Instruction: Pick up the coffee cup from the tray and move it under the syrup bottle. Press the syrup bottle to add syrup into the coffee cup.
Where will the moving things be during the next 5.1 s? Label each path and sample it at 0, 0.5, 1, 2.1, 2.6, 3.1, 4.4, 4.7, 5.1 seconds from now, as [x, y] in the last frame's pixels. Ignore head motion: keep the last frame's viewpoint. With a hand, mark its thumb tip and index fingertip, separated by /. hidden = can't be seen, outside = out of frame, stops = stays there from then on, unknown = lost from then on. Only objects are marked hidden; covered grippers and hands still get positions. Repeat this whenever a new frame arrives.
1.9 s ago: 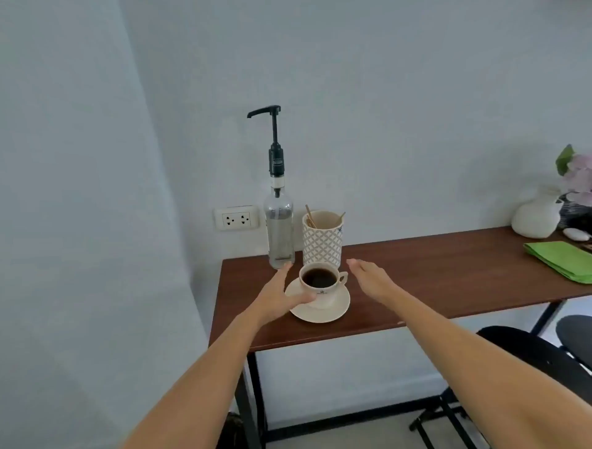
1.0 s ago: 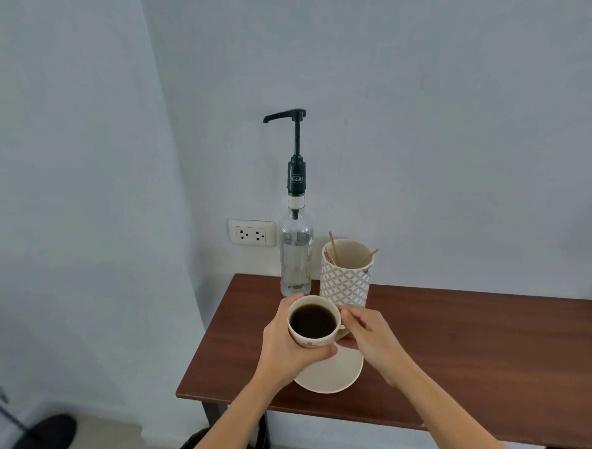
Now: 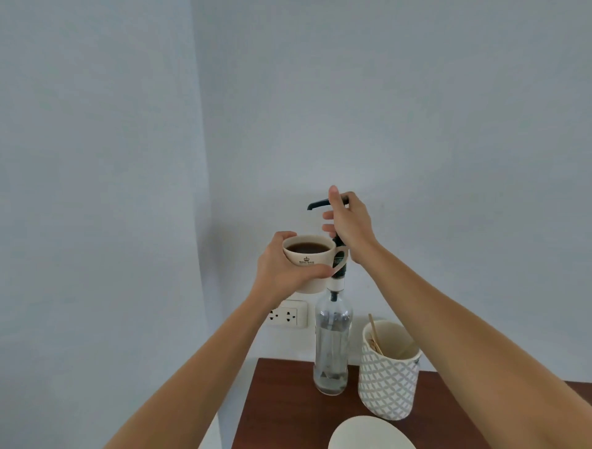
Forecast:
white coffee cup: [309, 260] [302, 245] [301, 243] [302, 244] [302, 246] [305, 242] [304, 245] [303, 247] [302, 254]
left hand: [335, 270]/[302, 235] [324, 251]/[296, 224] [324, 251]/[297, 222] [326, 250]/[298, 222] [327, 249]/[300, 222] [328, 246]/[303, 219] [326, 248]/[300, 223] [326, 251]/[299, 224] [326, 259]/[298, 228]
right hand: [334, 184]/[330, 205] [330, 199]/[326, 207] [330, 201]/[329, 208] [332, 206]/[331, 213] [333, 210]/[334, 216] [332, 198]/[325, 207] [333, 208]/[332, 216] [332, 205]/[325, 214] [349, 193]/[351, 208]

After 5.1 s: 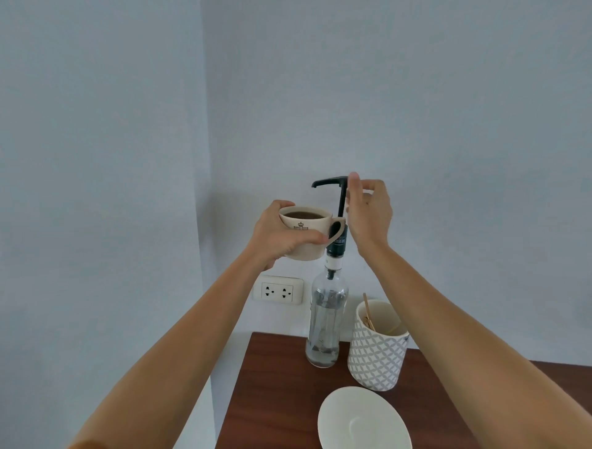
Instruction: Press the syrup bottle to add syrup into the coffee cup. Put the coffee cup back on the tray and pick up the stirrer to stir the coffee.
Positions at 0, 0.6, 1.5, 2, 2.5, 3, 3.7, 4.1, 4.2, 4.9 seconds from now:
white coffee cup: [305, 231] [330, 324] [369, 415] [370, 418] stops
wooden stirrer: hidden hidden hidden hidden hidden [404, 398] [381, 378] [383, 379] [395, 394] [383, 381]
left hand: [330, 236]/[301, 205] [353, 352]/[326, 295] outside/[370, 384] outside/[362, 384] outside/[362, 391] outside/[362, 391] outside/[362, 391] outside/[362, 391] outside/[362, 391] outside/[365, 395]
right hand: [356, 173]/[355, 188] [368, 310]/[359, 322] [404, 412]/[399, 420] [392, 353]/[398, 352] [374, 323]/[379, 326] [418, 364]/[415, 374] [381, 356]/[378, 363] [385, 352]/[381, 354] [393, 357]/[388, 357] [391, 357]/[385, 358]

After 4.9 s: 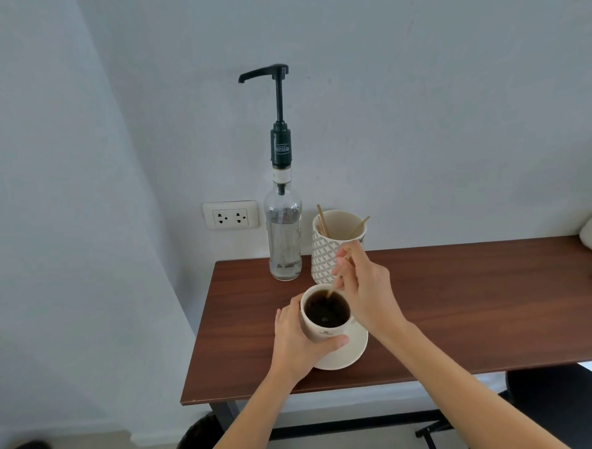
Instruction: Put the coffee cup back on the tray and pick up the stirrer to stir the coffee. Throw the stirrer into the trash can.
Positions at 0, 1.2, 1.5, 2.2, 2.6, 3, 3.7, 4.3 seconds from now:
wooden stirrer: [337, 279] [342, 278] [330, 277] [328, 287] [333, 284] [356, 280] [339, 259] [120, 397]
left hand: [351, 342]/[322, 294] [352, 340]/[321, 293] [350, 341]/[320, 293] [350, 340]/[320, 292] [350, 340]/[320, 293] [350, 341]/[320, 292] [222, 301]/[212, 275] [121, 302]/[107, 278]
right hand: [343, 257]/[338, 259] [343, 253]/[339, 252] [337, 255]/[332, 258] [338, 262]/[332, 265] [343, 260]/[339, 263] [374, 252]/[367, 253] [391, 248]/[383, 247] [135, 392]/[125, 393]

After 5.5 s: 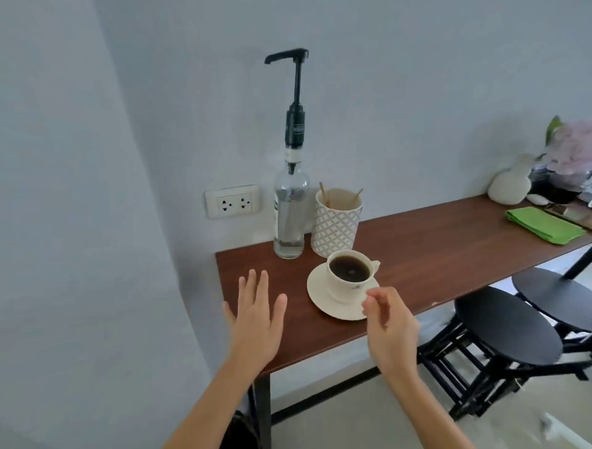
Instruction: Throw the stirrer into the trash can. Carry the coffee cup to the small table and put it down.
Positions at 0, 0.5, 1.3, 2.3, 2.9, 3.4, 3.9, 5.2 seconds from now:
white coffee cup: [349, 276] [349, 276] [363, 308] [339, 438] hidden hidden hidden hidden
white saucer: [343, 292] [343, 294] [359, 326] [336, 447] hidden hidden hidden hidden
left hand: [279, 292]/[262, 267] [334, 299]/[313, 281] [346, 331]/[326, 306] outside unknown
right hand: [371, 300]/[365, 296] [375, 290]/[374, 280] [384, 335]/[386, 309] [376, 435]/[351, 395] unknown

